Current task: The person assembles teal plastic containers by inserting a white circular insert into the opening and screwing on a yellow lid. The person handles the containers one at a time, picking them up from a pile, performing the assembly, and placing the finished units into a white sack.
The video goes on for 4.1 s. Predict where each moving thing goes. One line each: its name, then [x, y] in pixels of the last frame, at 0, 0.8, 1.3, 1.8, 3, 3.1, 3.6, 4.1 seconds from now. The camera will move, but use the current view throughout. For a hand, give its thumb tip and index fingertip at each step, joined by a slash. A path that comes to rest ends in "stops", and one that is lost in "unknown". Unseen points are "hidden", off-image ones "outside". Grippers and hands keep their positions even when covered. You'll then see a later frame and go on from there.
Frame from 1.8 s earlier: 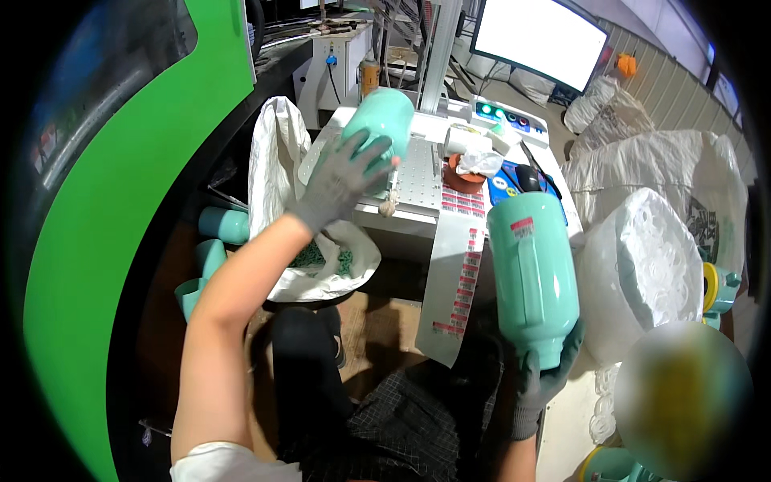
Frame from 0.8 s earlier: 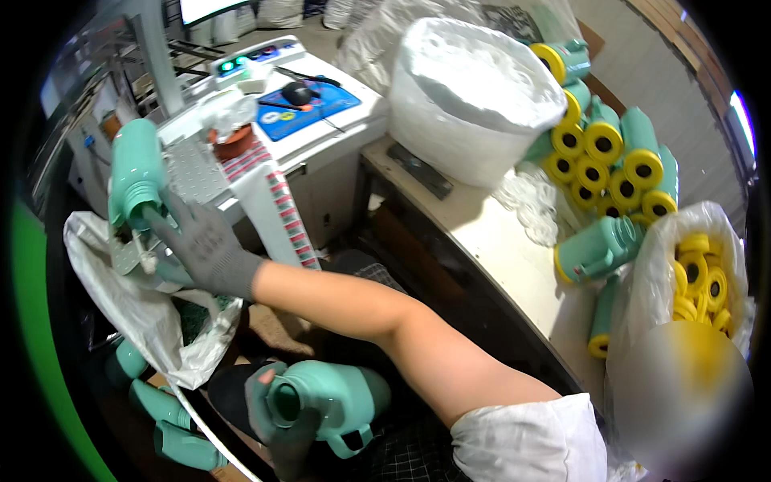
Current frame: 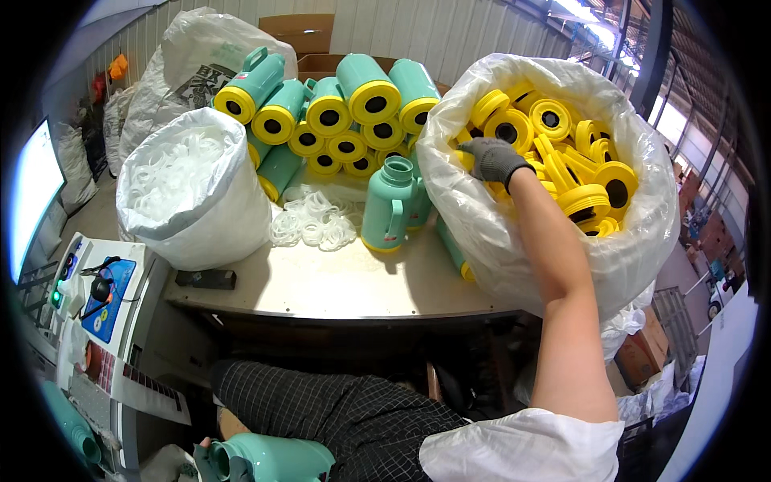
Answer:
teal plastic container: [275, 462] [245, 462] [240, 458] [210, 399] [393, 236] stops
yellow screw lid: [467, 153] [262, 384] [282, 378] [242, 352] hidden hidden hidden hidden
left hand: [234, 459]/[207, 441] outside outside [178, 461]/[155, 452] [234, 471]/[202, 479] outside unknown
right hand: [468, 169]/[459, 145] [249, 425]/[214, 389] [259, 409]/[232, 382] [276, 418]/[253, 377] [316, 370]/[309, 350] [280, 389]/[264, 372] [267, 432]/[261, 428] [287, 469]/[280, 465]

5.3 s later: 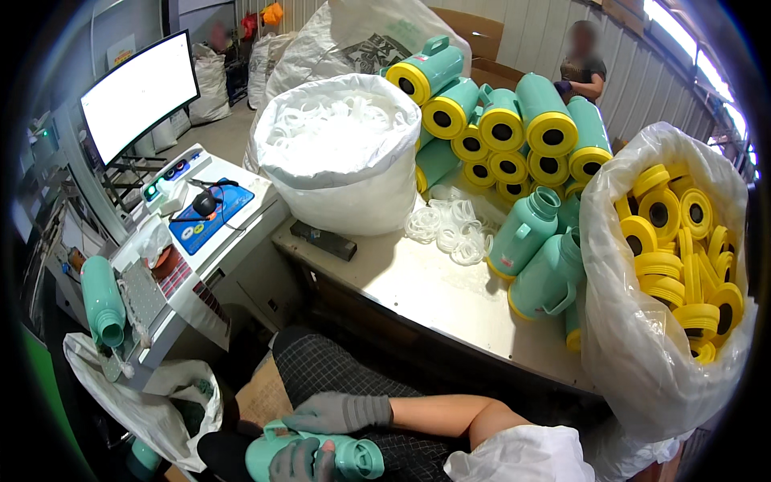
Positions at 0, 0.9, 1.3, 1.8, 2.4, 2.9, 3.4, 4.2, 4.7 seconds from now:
teal plastic container: [307, 458] [304, 458] [299, 460] [279, 475] [276, 459] [293, 447] [296, 424] [281, 455] [281, 459]
white circular insert: hidden hidden hidden hidden hidden [471, 242] [304, 349] [269, 428] [277, 441]
teal plastic sprue: [364, 458] hidden hidden [183, 407] hidden hidden hidden hidden hidden
left hand: [357, 469]/[337, 443] [366, 459]/[326, 408] [357, 460]/[316, 413] [332, 474]/[283, 439] [297, 472]/[260, 428] [309, 455]/[273, 420] [308, 435]/[245, 391] [302, 453]/[282, 444] [277, 452]/[264, 432]
right hand: [292, 426]/[300, 427] [350, 450]/[342, 444] [344, 454]/[332, 451] [208, 414]/[182, 381] [415, 307]/[418, 296] [466, 251]/[466, 244] [313, 355]/[317, 344] [309, 464]/[289, 440] [302, 469]/[289, 445]

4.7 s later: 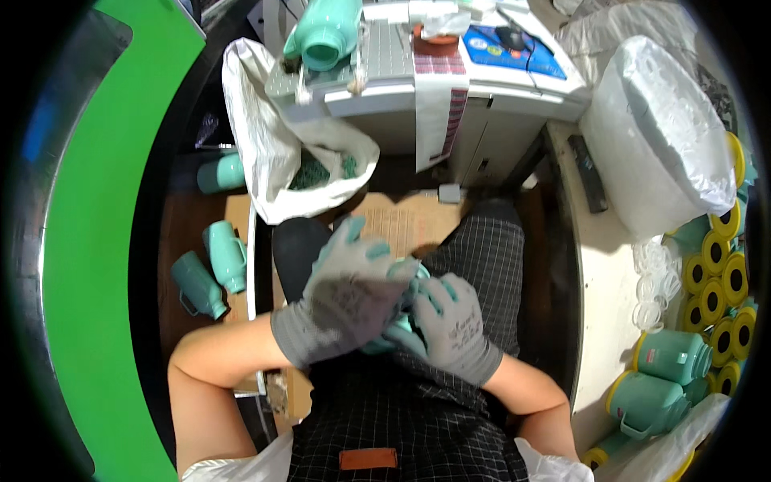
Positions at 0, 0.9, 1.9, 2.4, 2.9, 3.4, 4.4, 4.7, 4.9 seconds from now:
teal plastic container: [326, 29] [326, 29] [326, 29] [326, 29] [326, 29] [326, 29] [304, 132] [356, 297] [354, 290]
teal plastic container: [395, 311] [433, 340] [554, 255] [546, 258] [528, 264] [523, 266] [514, 80] [328, 20] [328, 25]
red barcode sticker: hidden hidden [444, 194] [451, 176] [494, 220] [510, 220] [464, 29] hidden hidden
strip of barcode labels: [440, 111] [440, 111] [448, 133] [450, 133] [439, 113] stops
left hand: [394, 298]/[408, 272] [450, 297]/[443, 280] [451, 191]/[429, 159] [449, 179]/[440, 167] [476, 220]/[482, 219] [496, 218]/[501, 214] [300, 223]/[280, 179] [385, 319]/[386, 258] [385, 313]/[388, 252]
right hand: [392, 330]/[412, 302] [480, 365]/[521, 318] [566, 328]/[596, 300] [544, 334]/[580, 302] [508, 339]/[570, 311] [495, 346]/[563, 317] [525, 153]/[577, 115] [332, 70]/[333, 13] [325, 71]/[322, 25]

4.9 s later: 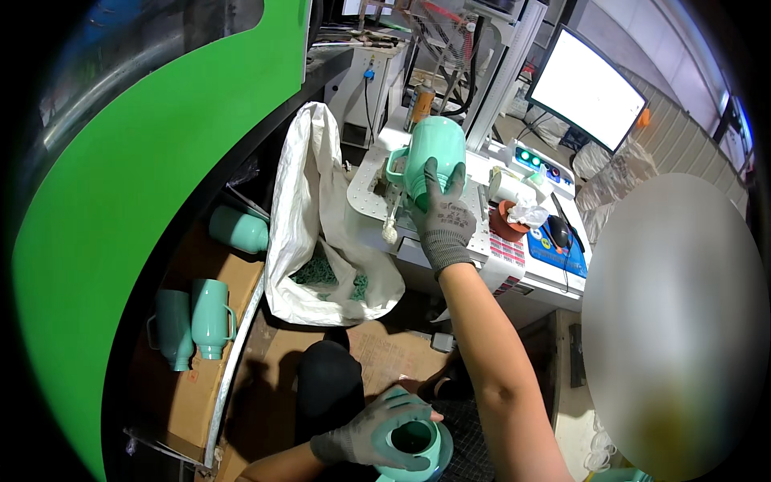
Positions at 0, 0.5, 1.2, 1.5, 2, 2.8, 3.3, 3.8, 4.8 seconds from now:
teal plastic container: [413, 448] [449, 458] [477, 429] [529, 434] [563, 473] [434, 406] [493, 425] [512, 425] [560, 442]
yellow screw lid: hidden hidden hidden hidden hidden [524, 453] [560, 424] [577, 427] [593, 448]
left hand: [421, 463]/[438, 416] [413, 436]/[414, 406] [467, 414]/[464, 352] [514, 424]/[519, 359] outside/[561, 440] [347, 366]/[360, 361] [382, 385]/[395, 392] [372, 376]/[386, 371] [496, 435]/[489, 380]
right hand: [409, 204]/[430, 156] [460, 303]/[499, 267] [559, 479]/[566, 477] unknown

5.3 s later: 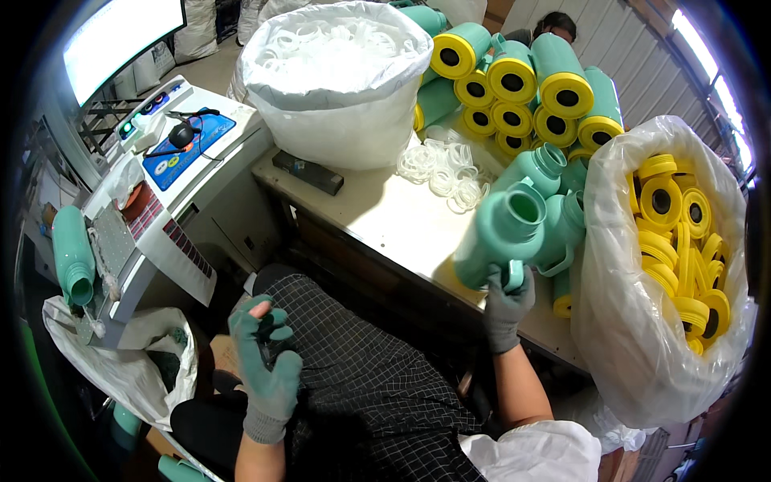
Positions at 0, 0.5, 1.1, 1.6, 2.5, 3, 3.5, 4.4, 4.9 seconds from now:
teal plastic container: [125, 424] [125, 424] [125, 424] [130, 428] [135, 432] [130, 433] [116, 437] [277, 379] [292, 418]
yellow screw lid: [464, 277] [478, 263] [466, 262] stops
teal plastic sprue: hidden hidden hidden hidden hidden hidden hidden [274, 387] [237, 364]
teal container with yellow lid: hidden hidden hidden hidden hidden [470, 166] [451, 179] [443, 187] [443, 187]
left hand: [291, 348]/[261, 304] [312, 346]/[298, 333] [157, 451]/[145, 452] unknown
right hand: [492, 269]/[508, 257] [480, 268]/[487, 253] [283, 324]/[273, 307] [297, 321]/[287, 303] [298, 321]/[285, 302] [432, 202]/[430, 175] [393, 223]/[396, 201] [320, 378]/[284, 352] [359, 388]/[349, 374]

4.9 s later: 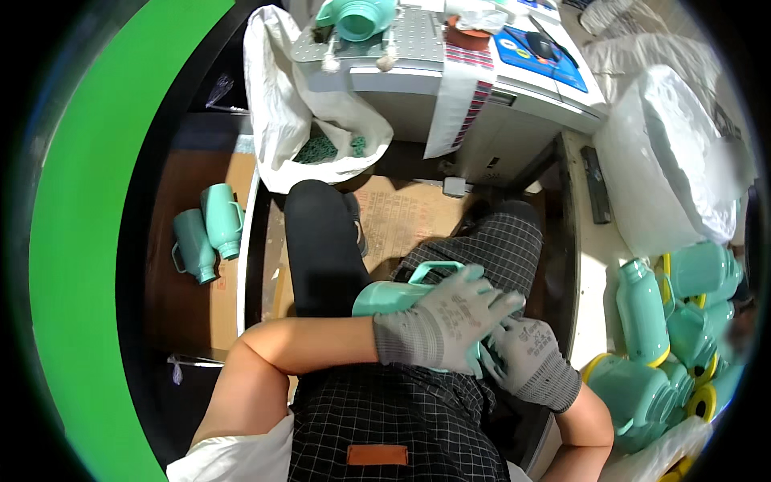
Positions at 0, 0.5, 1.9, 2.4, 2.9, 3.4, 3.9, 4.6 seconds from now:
teal plastic container: [410, 311] [388, 315] [415, 287] [400, 296] [397, 301] [397, 305] [417, 291] [417, 291]
white circular insert: hidden hidden [537, 180] [413, 272] [429, 262] hidden hidden hidden
teal plastic sprue: [486, 248] [473, 202] hidden hidden hidden hidden hidden hidden
strip of barcode labels: [459, 102] [459, 102] [459, 102] [459, 102] [459, 102] [459, 102] [451, 103] [456, 122]
left hand: [481, 365]/[518, 293] [437, 351]/[436, 279] [444, 305]/[428, 217] [419, 308]/[409, 280] [412, 255]/[420, 246] [433, 258]/[437, 251] [442, 118]/[425, 111] [449, 113]/[439, 89]
right hand: [483, 356]/[490, 340] [454, 211]/[459, 176] [550, 224]/[558, 207] [417, 327]/[424, 278] [407, 296]/[423, 258] [408, 317]/[429, 300] [480, 337]/[493, 300] [475, 108]/[470, 103]

